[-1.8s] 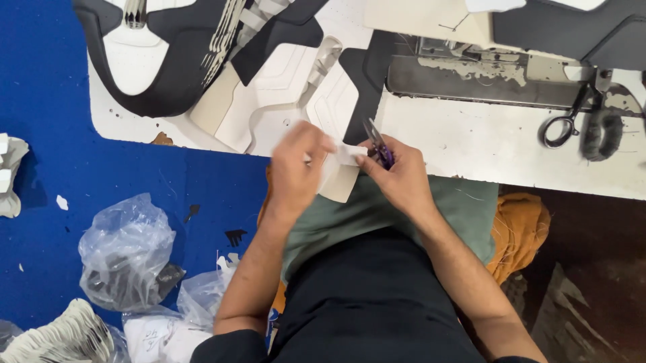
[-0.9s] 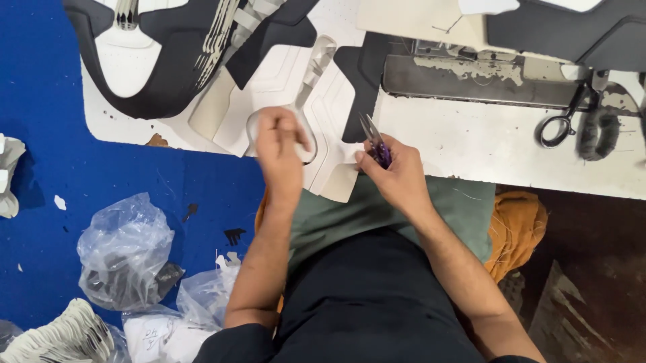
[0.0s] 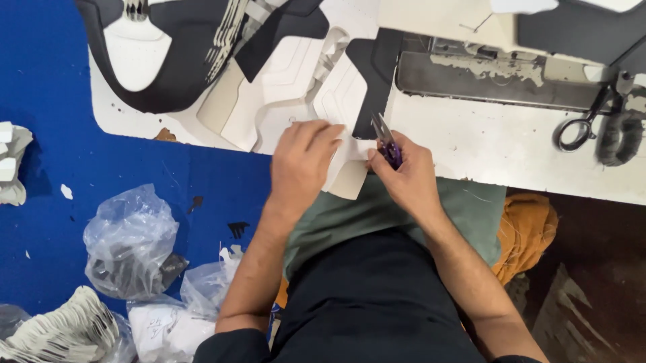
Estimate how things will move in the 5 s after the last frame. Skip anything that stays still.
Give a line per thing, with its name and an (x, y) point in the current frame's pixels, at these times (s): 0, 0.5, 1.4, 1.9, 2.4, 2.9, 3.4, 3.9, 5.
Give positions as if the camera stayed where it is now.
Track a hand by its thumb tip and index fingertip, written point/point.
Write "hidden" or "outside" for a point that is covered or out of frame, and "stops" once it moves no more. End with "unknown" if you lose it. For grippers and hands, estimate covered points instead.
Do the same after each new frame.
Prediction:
purple thread snips: (387, 144) (384, 149) (385, 144) (469, 143) (489, 127) (483, 133) stops
black and white shoe upper: (545, 26) (545, 26) (545, 26) (545, 26) (545, 26) (568, 29) (530, 16) outside outside
black and white shoe upper: (321, 86) (319, 90) (321, 88) (319, 86) (305, 69) stops
left hand: (334, 141)/(334, 130) (314, 134)/(323, 119) (347, 139)/(344, 133) (342, 147)/(336, 142) (360, 155)/(349, 127) (507, 11)/(471, 13) (533, 53)/outside (548, 28)/outside outside
right hand: (371, 154)/(376, 150) (369, 155)/(381, 159) (371, 152)/(380, 156) (452, 137)/(450, 127) (493, 134)/(513, 107) (602, 83)/(618, 18) (579, 31)/outside (580, 13)/outside outside/(577, 10)

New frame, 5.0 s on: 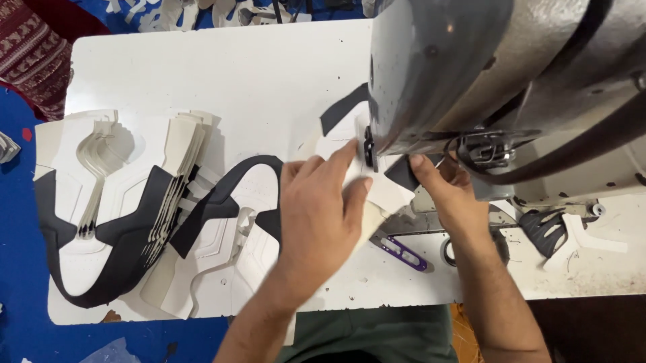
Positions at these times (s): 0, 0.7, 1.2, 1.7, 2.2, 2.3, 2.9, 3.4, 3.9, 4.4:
purple thread snips: (401, 252) (401, 252) (401, 252) (401, 252) (401, 252) (401, 252) (391, 238) (394, 233) (391, 263) (391, 263)
black and white shoe upper: (373, 166) (366, 166) (367, 165) (368, 161) (377, 146) (377, 154) (403, 166) stops
black and white shoe upper: (234, 232) (234, 232) (234, 232) (234, 232) (234, 232) (234, 232) (234, 232) (234, 232) (251, 225) (249, 226)
left hand: (366, 178)/(352, 139) (378, 197)/(370, 176) (381, 199)/(377, 188) (363, 171)/(371, 181) (359, 152)/(366, 166) (358, 154)/(365, 168) (189, 279)/(188, 267) (253, 287)/(228, 266) (270, 275)/(237, 253) (267, 282)/(234, 264)
right hand: (414, 161)/(427, 164) (422, 180)/(435, 159) (421, 179)/(430, 157) (416, 181)/(430, 153) outside outside (386, 244)/(391, 227) (400, 231)/(399, 228) (298, 279)/(304, 263) (282, 283)/(295, 263)

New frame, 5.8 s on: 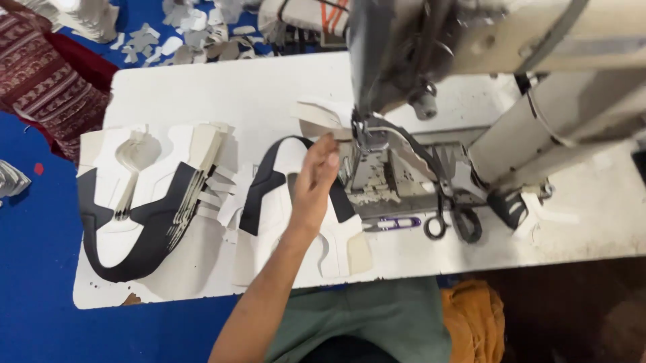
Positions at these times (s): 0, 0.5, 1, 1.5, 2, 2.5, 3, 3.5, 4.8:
purple thread snips: (395, 223) (395, 223) (395, 223) (395, 223) (412, 248) (406, 241) (412, 224) (418, 173) (394, 137)
black and white shoe upper: (384, 133) (346, 136) (307, 122) (327, 135) stops
black and white shoe upper: (298, 210) (298, 210) (298, 210) (298, 210) (305, 209) (287, 239) (299, 179) (318, 162) (327, 165)
left hand: (334, 160)/(330, 138) (339, 125)/(354, 143) (337, 157)/(337, 152) (302, 243)/(269, 218) (316, 242)/(276, 215) (282, 280)/(276, 274) (320, 227)/(306, 205) (328, 168)/(319, 137) (349, 172)/(332, 139)

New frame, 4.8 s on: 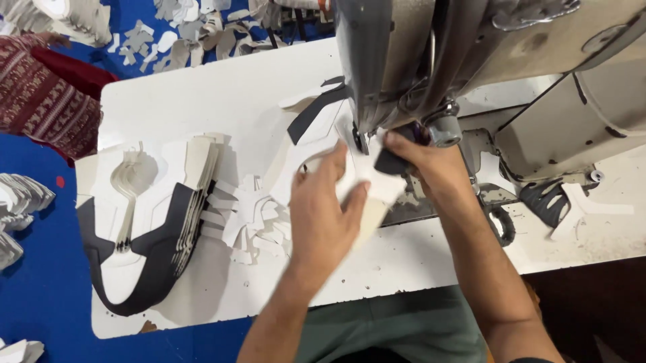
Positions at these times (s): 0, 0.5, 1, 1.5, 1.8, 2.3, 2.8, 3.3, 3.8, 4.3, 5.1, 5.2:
black and white shoe upper: (343, 156) (342, 162) (346, 159) (347, 160) (346, 155) (348, 145) (348, 147) (355, 146) (353, 140) stops
left hand: (367, 184)/(344, 147) (362, 178)/(338, 149) (367, 180)/(344, 147) (369, 178)/(348, 146) (368, 175)/(349, 143) (366, 174)/(348, 179) (379, 184)/(372, 183) (384, 180)/(380, 177) (375, 170)/(372, 166) (375, 168)/(375, 161) (368, 165)/(368, 157) (367, 163)/(368, 155)
right hand: (392, 135)/(399, 112) (388, 139)/(395, 121) (386, 142)/(396, 128) (386, 142)/(397, 128) (388, 140)/(397, 122) (395, 147)/(404, 137) (395, 144)/(403, 124) (393, 143)/(400, 129) (399, 142)/(405, 130) (394, 142)/(403, 140) (401, 141)/(406, 130) (400, 141)/(404, 131)

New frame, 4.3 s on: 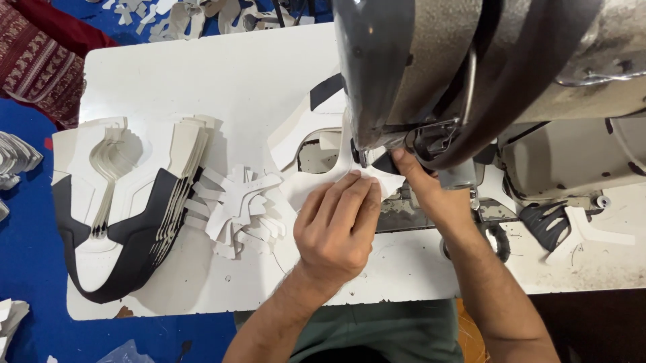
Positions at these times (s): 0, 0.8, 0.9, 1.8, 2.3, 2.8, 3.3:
purple thread snips: hidden hidden hidden (425, 181) (415, 192) (416, 193) (402, 197)
black and white shoe upper: (345, 151) (345, 148) (346, 149) (358, 157) (367, 158) stops
left hand: (371, 188)/(371, 181) (364, 183)/(364, 176) (363, 182)/(365, 173) (358, 189)/(358, 181) (350, 179)/(348, 174) (346, 192)/(352, 185) (345, 183)/(343, 178)
right hand: (397, 151)/(407, 149) (404, 152)/(412, 140) (404, 153)/(409, 141) (399, 173)/(407, 157) (396, 185)/(416, 163) (396, 187)/(418, 166) (386, 187)/(409, 165)

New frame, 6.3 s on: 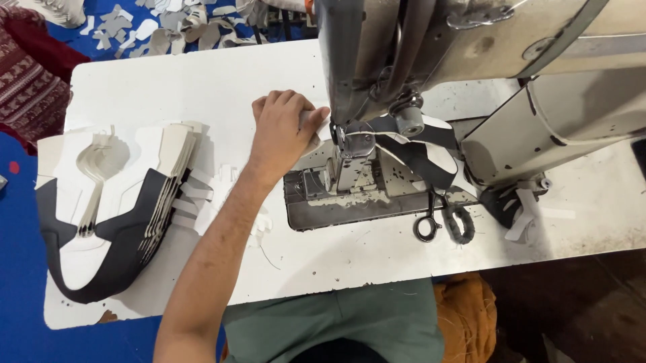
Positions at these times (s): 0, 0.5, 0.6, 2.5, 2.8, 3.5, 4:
black and white shoe upper: (384, 139) (389, 141) (373, 138) (320, 108) (324, 110) (360, 101) (360, 101)
left hand: (323, 113)/(309, 116) (309, 109)/(308, 93) (314, 103)/(314, 89) (300, 95)/(283, 101) (303, 98)/(285, 101) (274, 155)/(245, 131) (96, 216)/(40, 231)
right hand: (641, 232)/(628, 224) (454, 179)/(449, 176) (408, 150)/(413, 144) unknown

